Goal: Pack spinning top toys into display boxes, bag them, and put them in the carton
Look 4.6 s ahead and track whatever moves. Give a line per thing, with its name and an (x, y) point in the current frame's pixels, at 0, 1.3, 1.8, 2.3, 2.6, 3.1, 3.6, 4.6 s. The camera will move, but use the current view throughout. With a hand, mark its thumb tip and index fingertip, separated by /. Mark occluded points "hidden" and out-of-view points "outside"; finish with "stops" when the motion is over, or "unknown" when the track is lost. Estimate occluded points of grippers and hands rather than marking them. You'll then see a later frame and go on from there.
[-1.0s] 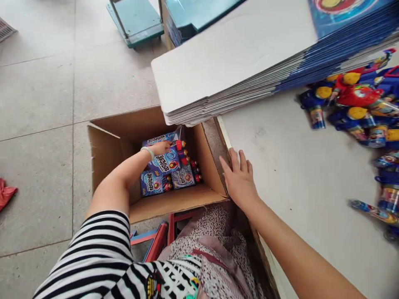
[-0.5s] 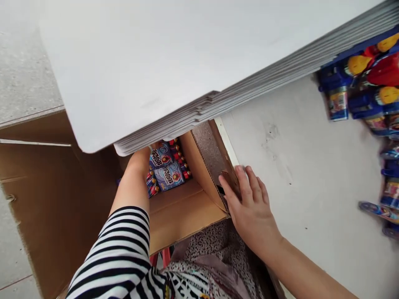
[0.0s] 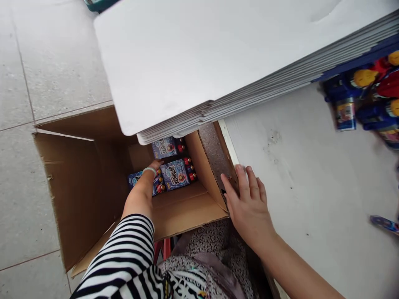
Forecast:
right hand: (232, 194)/(223, 174) outside unknown

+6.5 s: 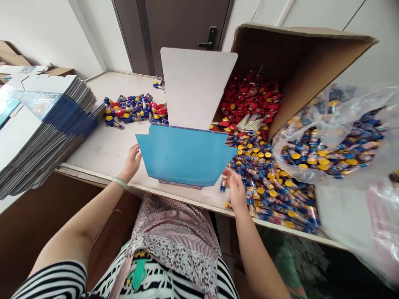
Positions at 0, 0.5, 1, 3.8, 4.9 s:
folding blue and white display box: (187, 149) (193, 160) (192, 148) hidden hidden
bunch of red and blue spinning top toys: (134, 109) (134, 109) (134, 109) (167, 122) (166, 145)
right hand: (229, 173)/(222, 170) (216, 166)/(207, 174) (214, 156)/(217, 150) unknown

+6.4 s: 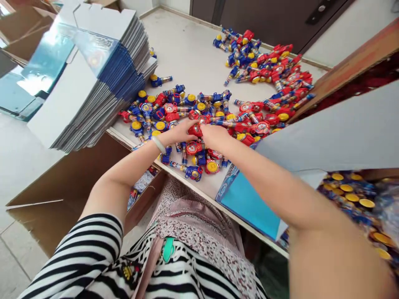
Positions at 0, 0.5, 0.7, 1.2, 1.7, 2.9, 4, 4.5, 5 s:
red spinning top toy: (196, 130) (281, 143) (294, 163) (273, 162) (275, 160) (265, 161) stops
red spinning top toy: hidden (193, 153) (195, 152) (206, 151) (223, 178) (252, 176) (256, 176) stops
red spinning top toy: hidden hidden hidden hidden hidden (225, 139) (310, 204) (245, 194) (249, 194)
left hand: (194, 137)/(198, 124) (193, 147)/(198, 133) (192, 158)/(198, 149) (205, 149)/(205, 147) (223, 174)/(223, 174) (228, 149)/(226, 139) (217, 153)/(220, 146) (204, 145)/(207, 139) (220, 187)/(220, 181)
right hand: (202, 141)/(200, 132) (258, 143)/(295, 116) (279, 162)/(306, 147) (264, 162)/(277, 150) (260, 160)/(273, 148) (246, 179)/(255, 166) (272, 199)/(321, 190) (241, 197)/(249, 184) unknown

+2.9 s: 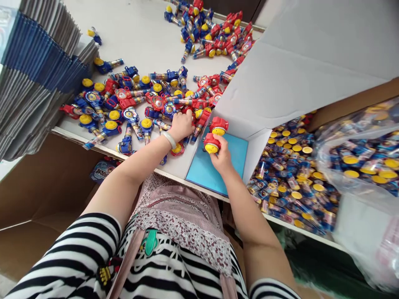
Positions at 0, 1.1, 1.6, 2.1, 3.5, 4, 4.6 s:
red spinning top toy: (187, 115) (247, 153) (207, 162) stops
red spinning top toy: hidden hidden (174, 120) hidden (202, 183) stops
blue spinning top toy: hidden hidden hidden hidden (279, 142) (242, 135) (237, 136)
blue spinning top toy: hidden hidden hidden hidden hidden (164, 137) (199, 117)
left hand: (192, 125)/(188, 115) (174, 128)/(177, 121) (164, 124)/(167, 117) (176, 159)/(178, 154) (156, 130)/(167, 124) (158, 132)/(166, 129) (199, 131)/(196, 123)
right hand: (208, 149)/(214, 134) (218, 157)/(254, 137) (204, 166)/(209, 152) unknown

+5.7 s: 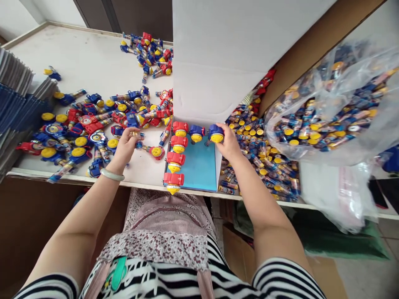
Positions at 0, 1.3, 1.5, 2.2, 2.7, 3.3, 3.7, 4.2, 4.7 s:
blue spinning top toy: (128, 133) (202, 146) (197, 146) (193, 147) stops
blue spinning top toy: hidden (117, 141) (119, 129) (231, 149) (211, 149) stops
blue spinning top toy: hidden (95, 139) (95, 139) (97, 139) (111, 141) (150, 146) (210, 171) (204, 163) (193, 164)
blue spinning top toy: hidden (95, 166) (95, 166) (95, 166) (95, 166) (95, 166) (100, 163) (101, 156) (162, 166)
left hand: (140, 135)/(139, 127) (121, 152)/(121, 146) (123, 150)/(118, 143) (108, 144)/(93, 137) unknown
right hand: (212, 140)/(211, 125) (202, 151)/(202, 134) (198, 154)/(197, 136) (222, 154)/(240, 139) (211, 154)/(210, 142) (148, 160)/(161, 122) (204, 173)/(221, 160) (200, 168)/(204, 154) (197, 181)/(205, 159)

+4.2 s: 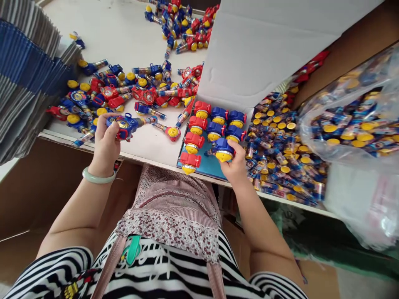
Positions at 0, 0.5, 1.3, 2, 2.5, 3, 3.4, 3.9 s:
blue spinning top toy: (223, 150) (213, 149) stops
blue spinning top toy: (123, 127) (191, 139) (219, 167) (210, 168) stops
red spinning top toy: (172, 132) (172, 132) (172, 133) (281, 145) (255, 157) (237, 153) stops
red spinning top toy: hidden hidden hidden hidden (164, 91) (171, 97) (239, 120) (247, 176)
left hand: (117, 122)/(116, 117) (199, 132)/(191, 130) (156, 136)/(159, 132) (196, 131)/(196, 122) (171, 101)/(170, 95) (165, 114)/(166, 116) (213, 138)/(212, 134) (184, 148)/(188, 137)
right hand: (218, 155)/(225, 141) (217, 165)/(234, 141) (215, 173)/(218, 162) (246, 148)/(308, 123) (240, 158)/(265, 150) (233, 159)/(244, 146) (230, 162)/(274, 127) (239, 179)/(250, 167)

